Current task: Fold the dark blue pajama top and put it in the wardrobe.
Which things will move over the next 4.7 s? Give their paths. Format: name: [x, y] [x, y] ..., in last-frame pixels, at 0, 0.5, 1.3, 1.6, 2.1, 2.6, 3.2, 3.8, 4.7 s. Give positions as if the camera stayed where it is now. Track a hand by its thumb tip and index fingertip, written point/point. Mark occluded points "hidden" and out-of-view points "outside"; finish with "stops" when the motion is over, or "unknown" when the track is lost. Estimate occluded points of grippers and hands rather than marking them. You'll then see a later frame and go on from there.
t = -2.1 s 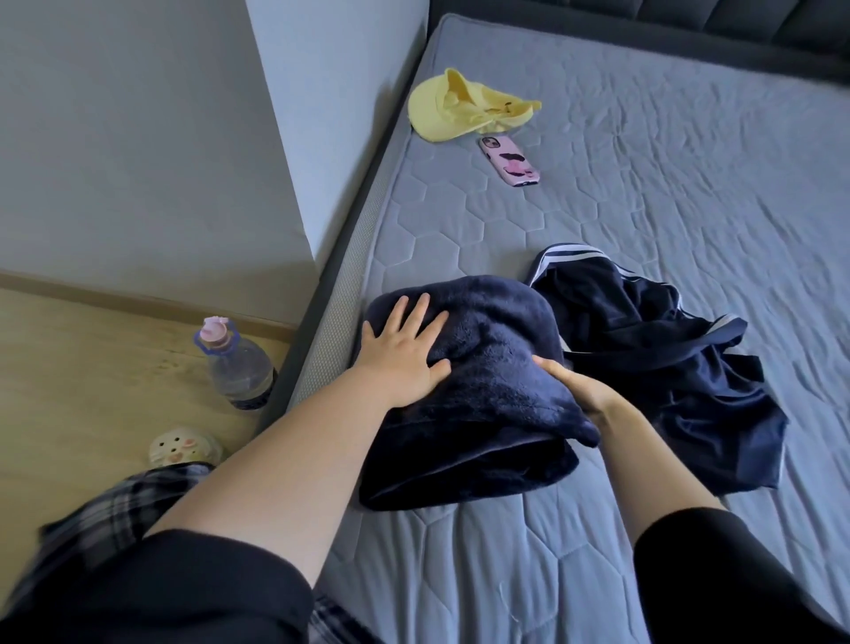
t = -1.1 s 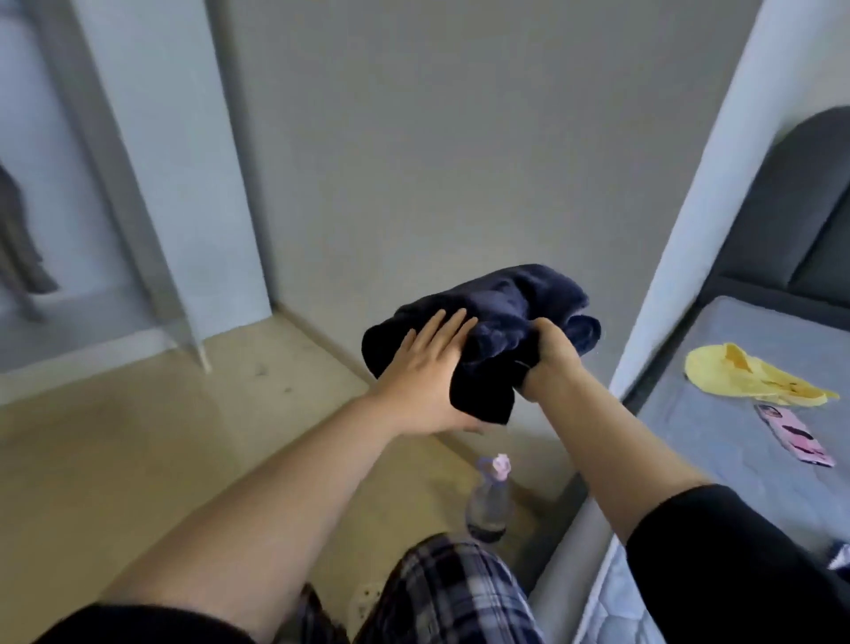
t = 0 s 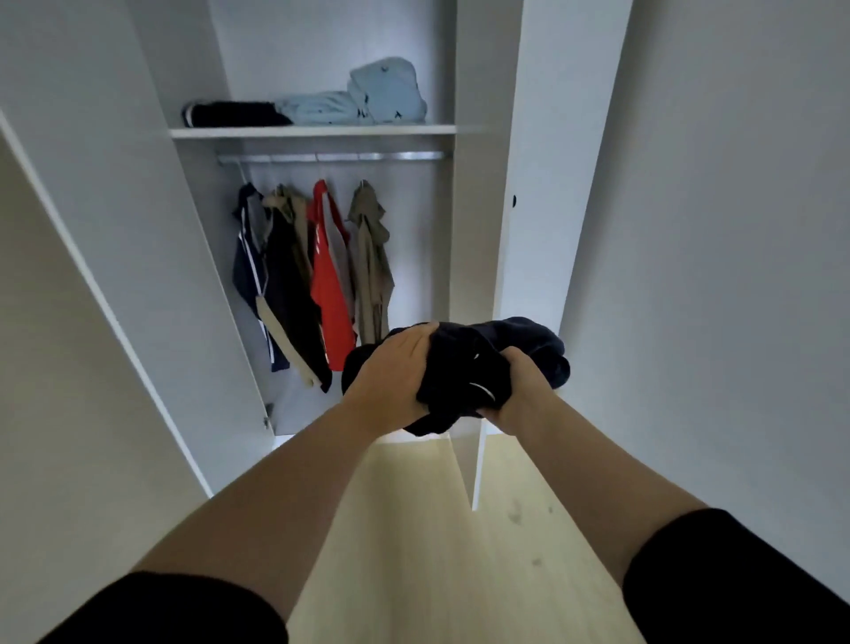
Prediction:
dark blue fleece pajama top: [465, 372] [365, 167] [330, 79] [313, 102] [325, 116] [322, 123] [320, 128] [313, 104] hidden
left hand: [451, 380]/[451, 334] [354, 177]/[344, 135] [335, 102]/[326, 67] [326, 84]/[330, 81] [325, 85]/[323, 85] [301, 80]/[301, 87] [303, 95]/[299, 88] [299, 79]/[298, 70] [535, 155]/[552, 108]
right hand: [487, 363]/[481, 357] [389, 153]/[383, 156] [359, 81]/[351, 79] [346, 90]/[339, 96] [351, 88]/[353, 95] [309, 71]/[316, 80] [315, 92]/[315, 89] [330, 66]/[332, 78] [589, 153]/[602, 123]

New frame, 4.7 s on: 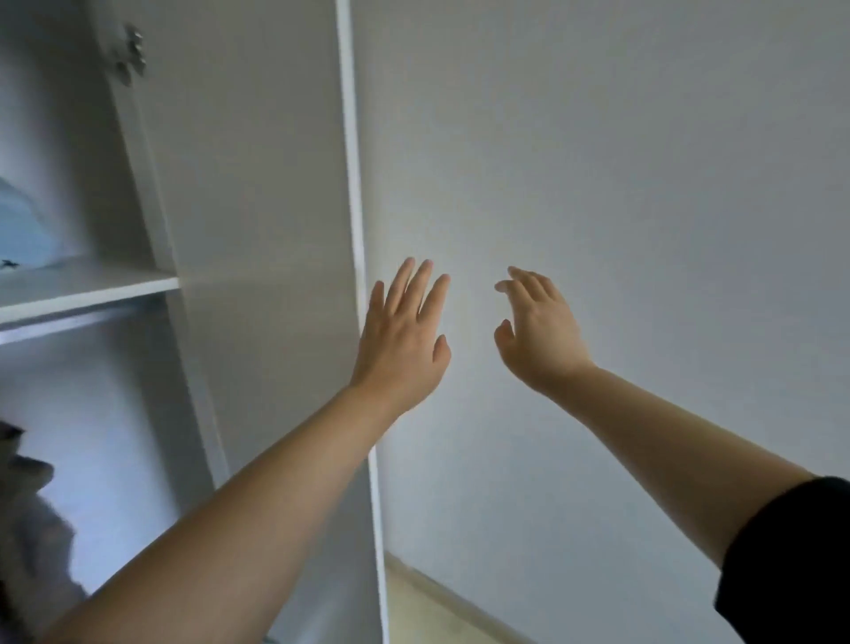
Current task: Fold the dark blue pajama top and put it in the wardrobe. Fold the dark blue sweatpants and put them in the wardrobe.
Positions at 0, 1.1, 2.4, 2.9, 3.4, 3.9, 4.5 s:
left hand: [439, 334]/[439, 273] outside outside outside outside outside outside
right hand: [514, 322]/[503, 286] outside outside outside outside outside outside

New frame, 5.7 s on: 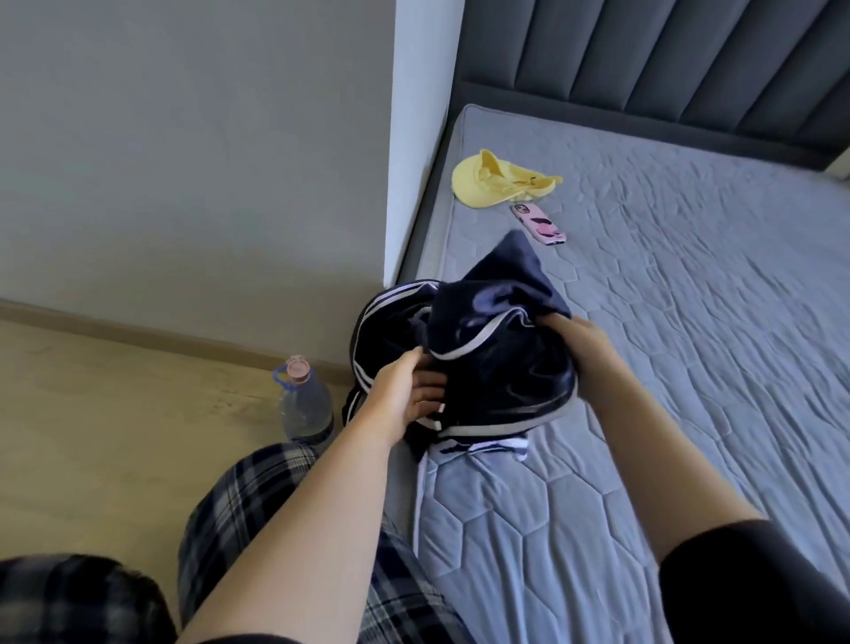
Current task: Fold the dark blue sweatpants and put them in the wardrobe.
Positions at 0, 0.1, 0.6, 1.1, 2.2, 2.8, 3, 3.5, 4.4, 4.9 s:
dark blue sweatpants with white stripes: [471, 359] [457, 370] [449, 368] [446, 372] outside outside outside outside outside outside
left hand: [421, 352]/[437, 365] [408, 365]/[416, 369] [444, 388]/[438, 377] [411, 393]/[420, 391] unknown
right hand: [529, 322]/[523, 321] [537, 341]/[544, 338] [503, 370]/[502, 374] [448, 437]/[447, 419] unknown

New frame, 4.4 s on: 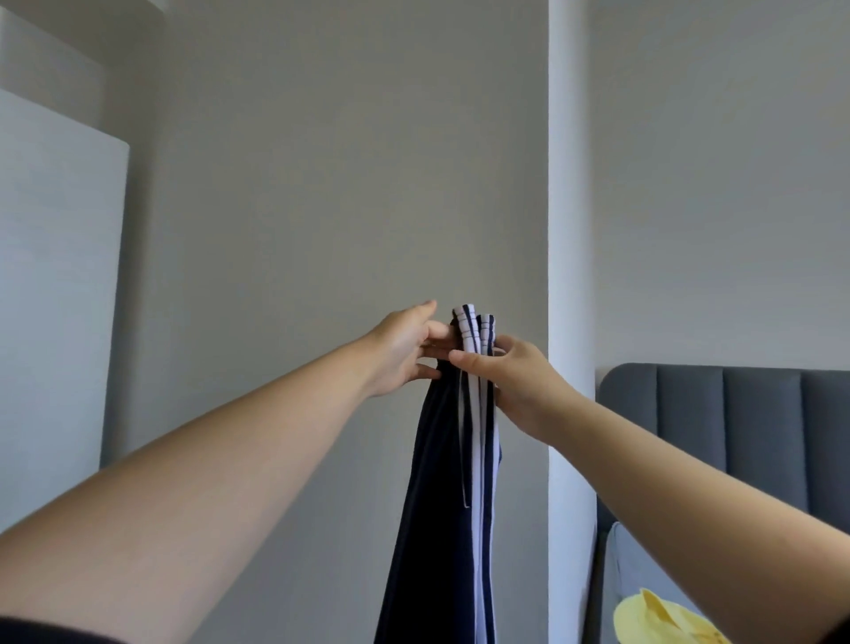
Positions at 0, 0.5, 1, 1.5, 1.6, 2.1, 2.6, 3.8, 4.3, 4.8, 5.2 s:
dark blue sweatpants with white stripes: [445, 518] [487, 445] [642, 304] [751, 373] [746, 402] [683, 315] [721, 588] outside outside outside outside
left hand: [432, 305]/[473, 344] [476, 238]/[493, 279] [620, 73]/[619, 88] [688, 165]/[699, 170] [671, 225]/[671, 225] [688, 95]/[688, 90] [706, 427]/[698, 414] outside outside outside outside
right hand: [453, 361]/[455, 350] [543, 256]/[525, 245] [729, 44]/[696, 49] [782, 170]/[769, 189] [780, 226]/[766, 239] [799, 74]/[790, 59] [795, 451]/[797, 453] outside outside outside outside

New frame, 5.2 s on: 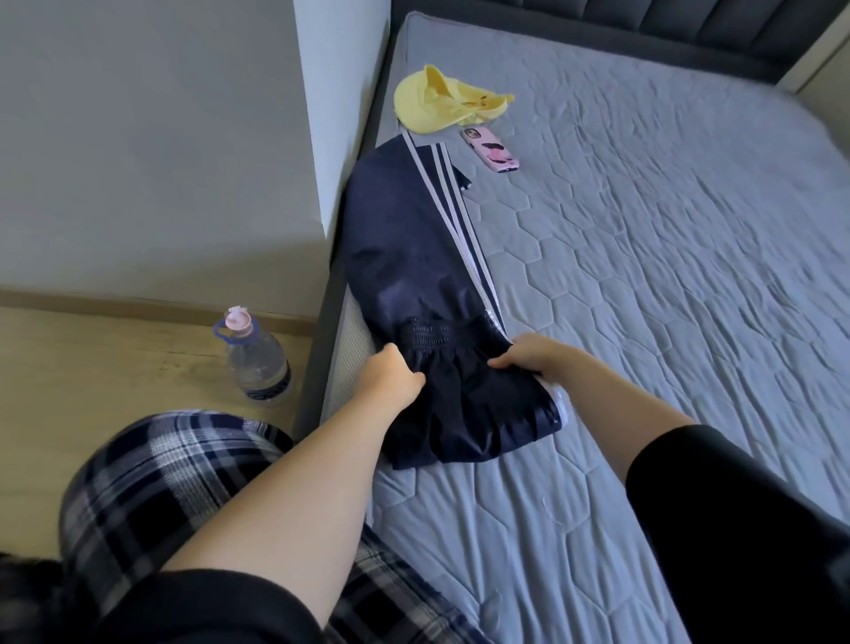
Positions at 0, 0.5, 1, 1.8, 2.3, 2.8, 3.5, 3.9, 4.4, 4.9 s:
dark blue sweatpants with white stripes: [442, 316] [484, 385] [465, 378] [452, 332] [455, 338] [465, 337] [445, 308] [445, 314] [445, 300] [451, 302]
left hand: [417, 374]/[395, 365] [459, 419]/[454, 457] [382, 332]/[388, 332] [381, 250]/[379, 253] [390, 226]/[405, 255] [403, 213]/[404, 217] [372, 240]/[343, 228] [374, 244]/[349, 230] [382, 215]/[379, 205] [382, 243]/[387, 227]
right hand: [487, 369]/[493, 364] [572, 439]/[577, 418] [473, 313]/[491, 288] [429, 229]/[450, 235] [480, 300]/[460, 297] [447, 222]/[445, 238] [459, 190]/[489, 200] [484, 216]/[491, 210] [433, 193]/[431, 192] [478, 229]/[480, 223]

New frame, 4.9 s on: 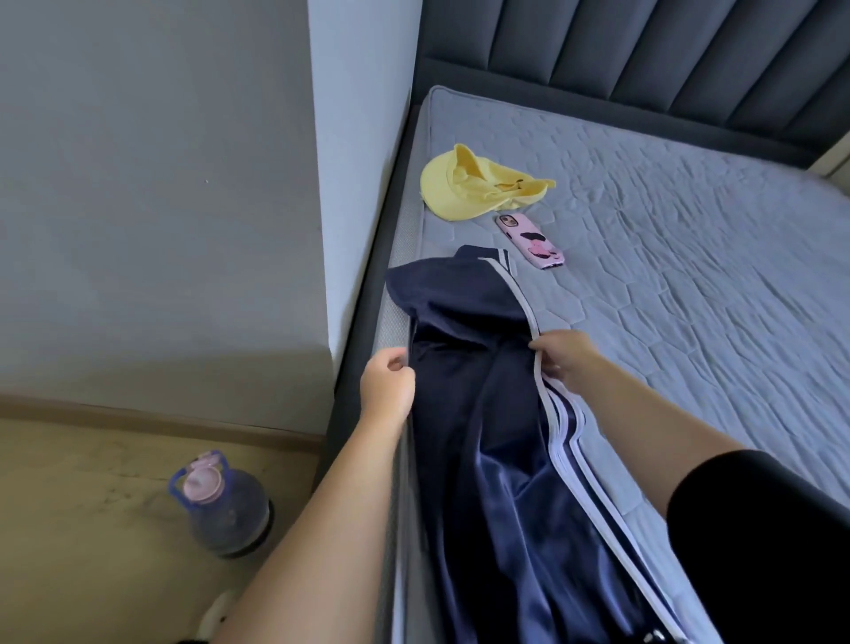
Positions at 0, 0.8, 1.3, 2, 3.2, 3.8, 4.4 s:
dark blue sweatpants with white stripes: [498, 458] [515, 501] [505, 508] [506, 491] [485, 421] [529, 501] [549, 525]
left hand: [408, 375]/[414, 350] [455, 344]/[451, 362] [446, 423]/[437, 408] [457, 376]/[453, 360] [439, 266]/[423, 209] [479, 431]/[468, 387] [548, 512]/[535, 456]
right hand: [529, 351]/[533, 347] [550, 460]/[519, 451] [483, 351]/[494, 365] [509, 335]/[486, 317] [471, 214]/[493, 205] [544, 417]/[579, 422] [586, 466]/[601, 480]

